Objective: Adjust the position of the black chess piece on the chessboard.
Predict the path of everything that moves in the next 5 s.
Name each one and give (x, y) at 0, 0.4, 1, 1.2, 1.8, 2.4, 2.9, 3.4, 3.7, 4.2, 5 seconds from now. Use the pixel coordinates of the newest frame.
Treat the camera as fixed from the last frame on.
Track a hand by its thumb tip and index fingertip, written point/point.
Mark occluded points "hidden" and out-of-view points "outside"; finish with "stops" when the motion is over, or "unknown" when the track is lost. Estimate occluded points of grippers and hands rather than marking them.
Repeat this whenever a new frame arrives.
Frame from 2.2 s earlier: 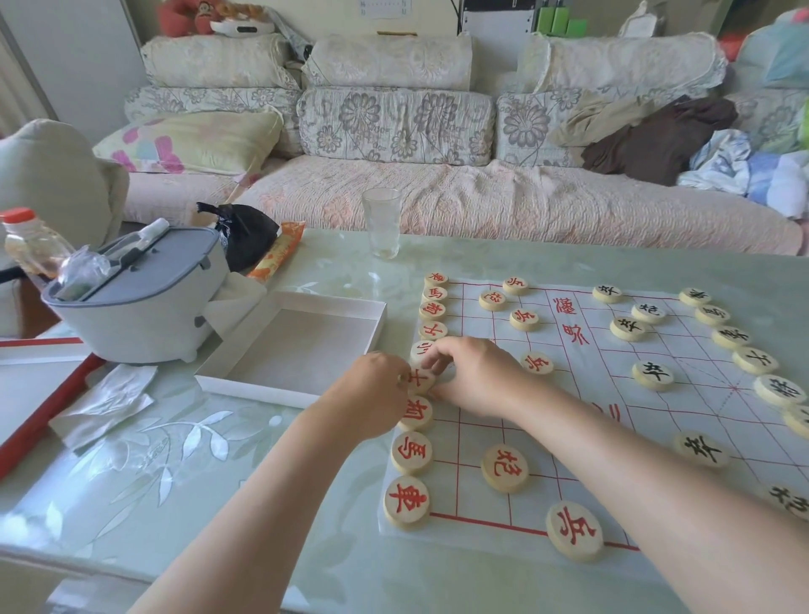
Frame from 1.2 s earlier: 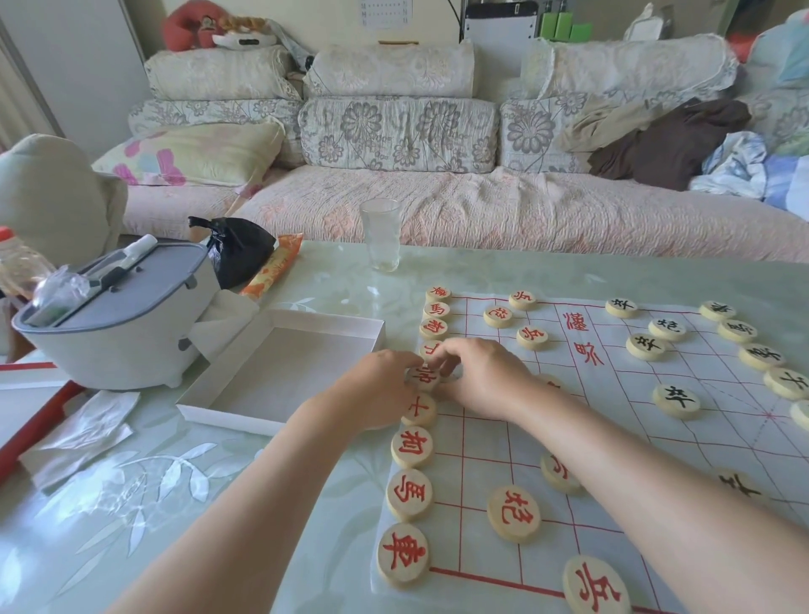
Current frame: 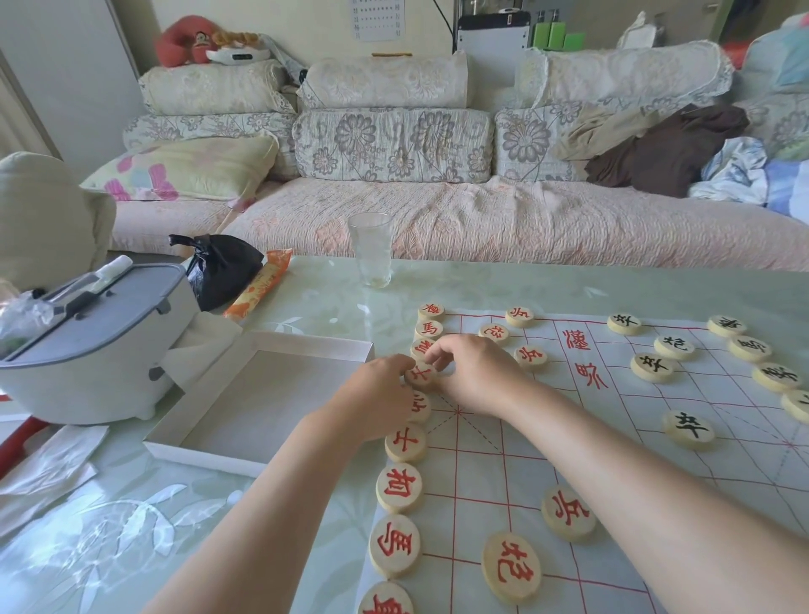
left hand: (399, 382)/(414, 357) (396, 380)/(412, 378) (398, 343)/(413, 316) (403, 354)/(417, 346) (396, 330)/(409, 308) (412, 328)/(419, 319) (407, 328)/(420, 319) (391, 300)/(405, 284) (400, 306)/(414, 288) (398, 311)/(416, 310) (474, 313)/(491, 301)
right hand: (424, 375)/(424, 360) (416, 379)/(422, 370) (430, 348)/(431, 330) (419, 356)/(421, 342) (455, 330)/(433, 312) (426, 327)/(428, 317) (422, 334)/(432, 321) (436, 300)/(441, 310) (433, 315)/(433, 302) (432, 313)/(429, 304) (534, 307)/(517, 291)

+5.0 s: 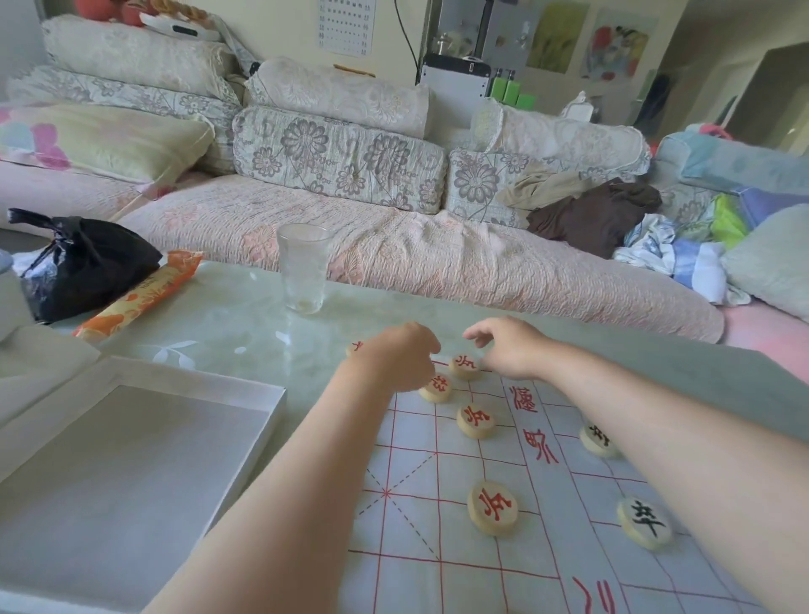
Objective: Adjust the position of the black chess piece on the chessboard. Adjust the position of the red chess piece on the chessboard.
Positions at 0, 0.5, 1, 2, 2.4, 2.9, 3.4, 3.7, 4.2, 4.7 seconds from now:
red soldier chess piece: (493, 506) (493, 506) (493, 506) (493, 506) (493, 506) (493, 506) (493, 506) (498, 506) (501, 511) (508, 523)
left hand: (418, 360)/(437, 346) (429, 374)/(444, 357) (424, 399)/(437, 362) (425, 384)/(439, 351) (460, 429)/(464, 403) (470, 431)/(471, 400) (468, 492)/(474, 456) (473, 533)/(477, 487) (494, 526)/(484, 481) (500, 564)/(496, 510)
right hand: (483, 358)/(466, 337) (461, 369)/(464, 346) (466, 367)/(467, 333) (476, 375)/(466, 355) (475, 432)/(474, 414) (481, 440)/(483, 401) (518, 520)/(489, 457) (505, 530)/(490, 493) (502, 541)/(500, 509) (551, 558)/(540, 495)

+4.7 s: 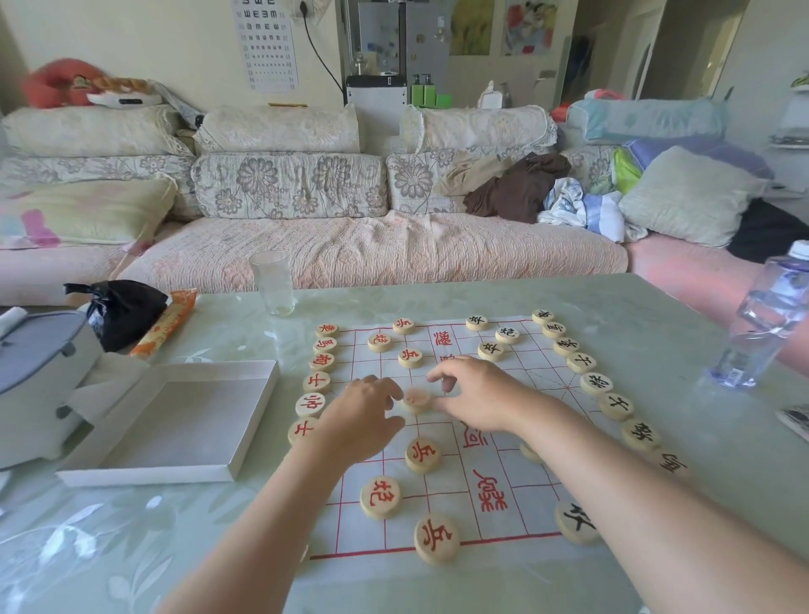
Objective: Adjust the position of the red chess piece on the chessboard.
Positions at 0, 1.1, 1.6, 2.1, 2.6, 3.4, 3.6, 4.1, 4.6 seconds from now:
black soldier chess piece: (578, 520) (578, 520) (578, 520) (578, 520) (565, 513) (560, 514) (560, 513) (559, 520) (559, 520)
left hand: (404, 411)/(404, 389) (537, 458)/(519, 424) (542, 459)/(525, 423) (559, 496)/(554, 468) (571, 530)/(563, 493) (578, 541)/(555, 496) (585, 543)/(561, 498) (555, 495)/(549, 464) (543, 472)/(544, 440)
right hand: (427, 400)/(427, 376) (531, 461)/(522, 439) (539, 461)/(527, 437) (583, 482)/(571, 470) (574, 545)/(565, 507) (576, 549)/(540, 458) (581, 549)/(542, 464) (631, 454)/(602, 421) (597, 484)/(566, 437)

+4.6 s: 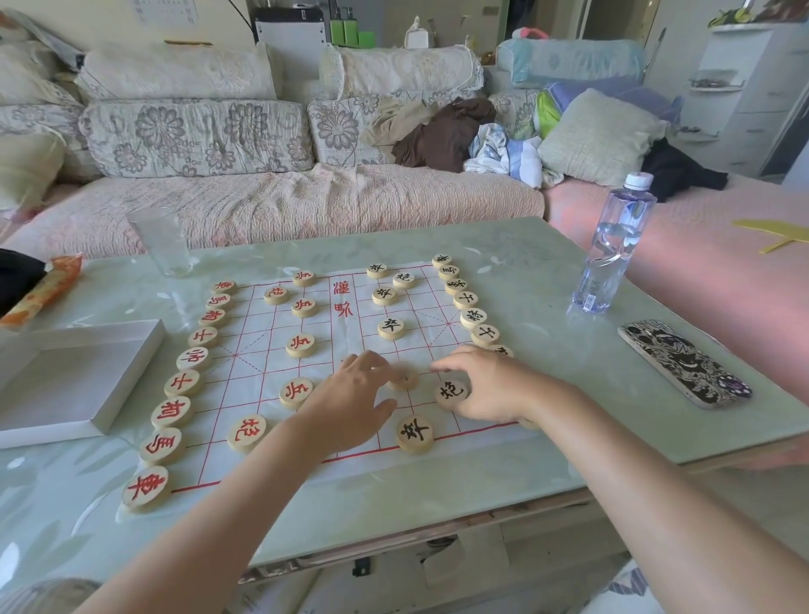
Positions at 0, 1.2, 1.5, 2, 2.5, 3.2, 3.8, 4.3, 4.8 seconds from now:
left hand: (398, 395)/(405, 368) (381, 355)/(380, 328) (375, 327)/(381, 305) (372, 332)/(372, 311) (389, 336)/(380, 314) (368, 296)/(367, 280) (377, 302)/(369, 282) (382, 300)/(375, 287) (382, 273)/(388, 261)
right hand: (445, 400)/(427, 364) (418, 340)/(411, 324) (394, 327)/(404, 306) (393, 328)/(390, 312) (383, 338)/(382, 313) (401, 296)/(389, 291) (370, 301)/(374, 290) (377, 303)/(379, 290) (396, 277)/(408, 261)

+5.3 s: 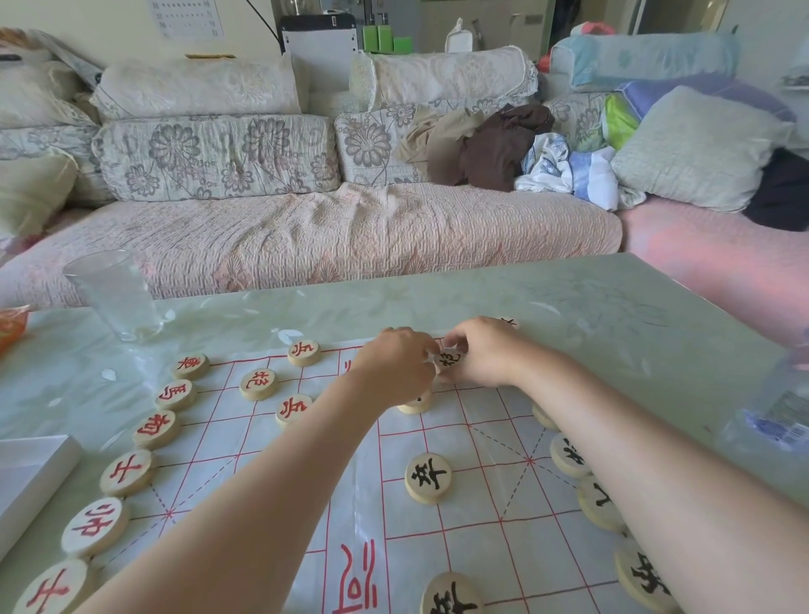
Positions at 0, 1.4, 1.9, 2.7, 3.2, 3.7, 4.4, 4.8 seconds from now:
left hand: (423, 359)/(440, 346) (389, 345)/(394, 321) (405, 345)/(395, 329) (474, 329)/(486, 321) (477, 336)/(487, 318) (501, 345)/(512, 335) (509, 351)/(515, 341) (518, 375)/(525, 365)
right hand: (433, 377)/(442, 354) (424, 338)/(410, 328) (416, 348)/(408, 336) (549, 327)/(512, 305) (521, 326)/(507, 308) (531, 340)/(527, 332) (527, 353)/(513, 334) (564, 371)/(551, 359)

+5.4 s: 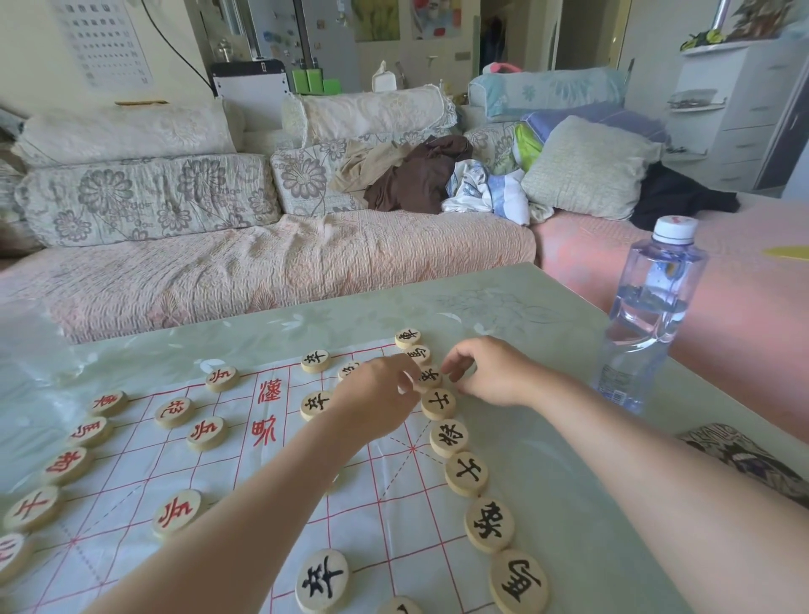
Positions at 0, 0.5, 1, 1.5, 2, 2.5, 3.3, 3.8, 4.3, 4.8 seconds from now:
left hand: (413, 389)/(421, 377) (430, 411)/(431, 395) (431, 447)/(442, 425) (438, 442)/(445, 420) (443, 446)/(445, 428) (443, 486)/(450, 469) (460, 536)/(488, 501) (452, 544)/(473, 525) (470, 537)/(479, 517) (474, 542)/(472, 512)
right hand: (458, 381)/(443, 374) (451, 400)/(441, 392) (464, 437)/(458, 423) (463, 434)/(455, 418) (459, 445)/(453, 416) (488, 471)/(479, 455) (487, 533)/(497, 518) (497, 532)/(489, 503) (508, 504)/(494, 498) (504, 526)/(491, 507)

